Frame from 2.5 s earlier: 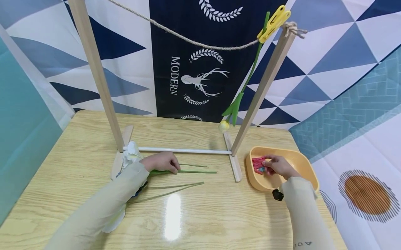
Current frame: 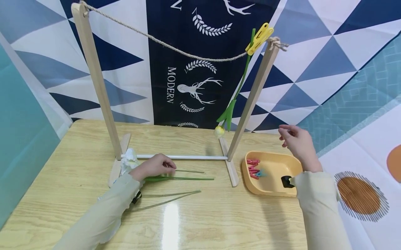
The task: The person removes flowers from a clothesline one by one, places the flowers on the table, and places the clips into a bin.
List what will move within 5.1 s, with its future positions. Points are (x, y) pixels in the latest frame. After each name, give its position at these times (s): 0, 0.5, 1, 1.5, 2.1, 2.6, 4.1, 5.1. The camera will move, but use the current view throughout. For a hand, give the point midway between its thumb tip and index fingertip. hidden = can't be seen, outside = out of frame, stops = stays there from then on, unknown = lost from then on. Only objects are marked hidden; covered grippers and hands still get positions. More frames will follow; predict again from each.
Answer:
yellow tulip with green stem: (236, 96) (236, 96) (236, 96) (236, 96) (239, 95) (241, 95) (216, 104) (168, 146)
yellow clothespin: (259, 39) (259, 39) (259, 39) (256, 41) (256, 41) (258, 42) (276, 28) (304, 106)
left hand: (182, 170) (193, 138) (226, 95) (248, 87) (252, 79) (256, 73) (241, 84) (196, 142)
right hand: (286, 127) (303, 77) (283, 27) (272, 29) (271, 30) (271, 31) (297, 19) (318, 107)

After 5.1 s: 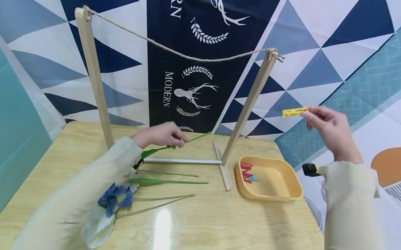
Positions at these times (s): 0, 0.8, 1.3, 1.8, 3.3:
yellow tulip with green stem: (164, 148) (158, 172) (155, 177) stops
yellow clothespin: (294, 112) (258, 172) (254, 177) (253, 176) (253, 172)
left hand: (192, 144) (186, 170) (184, 175) (183, 176) (181, 179)
right hand: (307, 113) (268, 171) (265, 175) (265, 174) (266, 171)

